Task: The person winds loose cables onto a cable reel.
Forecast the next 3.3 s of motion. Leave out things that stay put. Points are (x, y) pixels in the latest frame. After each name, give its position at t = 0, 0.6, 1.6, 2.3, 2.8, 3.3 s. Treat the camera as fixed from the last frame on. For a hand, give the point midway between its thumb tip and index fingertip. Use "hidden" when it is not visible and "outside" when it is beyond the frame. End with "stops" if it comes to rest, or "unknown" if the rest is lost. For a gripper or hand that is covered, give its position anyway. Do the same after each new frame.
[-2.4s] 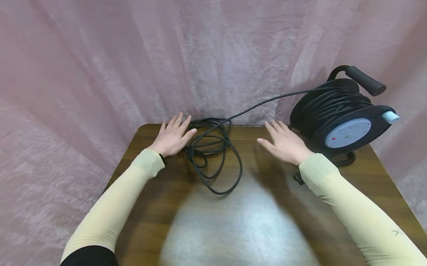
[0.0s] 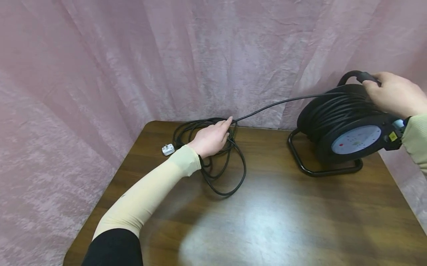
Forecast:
black cable reel: (347, 125) (347, 125) (343, 126) (335, 128) (328, 129) (320, 130)
left hand: (228, 126) (217, 135) (210, 132) (201, 133) (195, 130) (191, 131)
right hand: (365, 85) (365, 80) (357, 80) (352, 79) (341, 81) (333, 81)

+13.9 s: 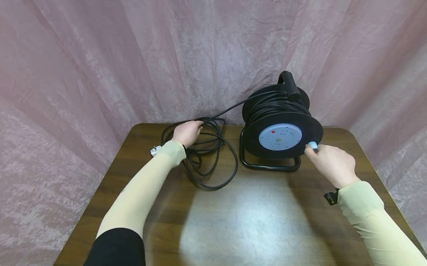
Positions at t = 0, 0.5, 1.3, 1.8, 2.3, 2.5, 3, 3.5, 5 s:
right hand: (312, 155) (308, 158) (302, 161) (299, 163) (295, 164) (293, 164) (289, 165) (288, 166) (281, 167)

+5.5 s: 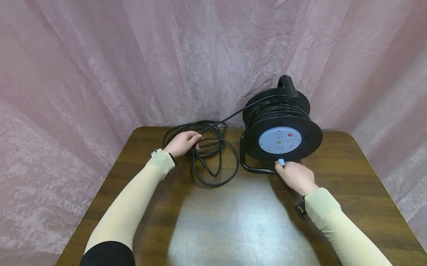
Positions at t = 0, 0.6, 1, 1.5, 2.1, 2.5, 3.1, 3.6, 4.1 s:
left hand: (200, 137) (200, 140) (201, 142) (202, 142) (203, 142) (201, 146) (202, 147) (201, 151) (204, 148)
right hand: (279, 170) (276, 171) (273, 170) (270, 170) (266, 169) (264, 169) (262, 169) (259, 168) (256, 167)

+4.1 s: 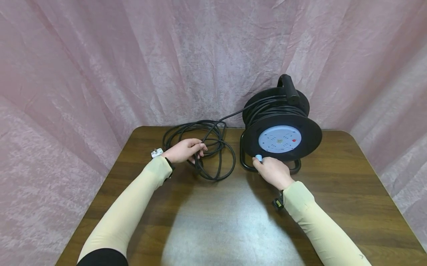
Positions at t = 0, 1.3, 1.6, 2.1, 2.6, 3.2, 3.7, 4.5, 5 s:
left hand: (204, 148) (201, 148) (200, 149) (202, 150) (200, 155) (200, 149) (201, 146) (200, 150) (198, 168)
right hand: (256, 166) (253, 166) (252, 164) (249, 162) (247, 160) stops

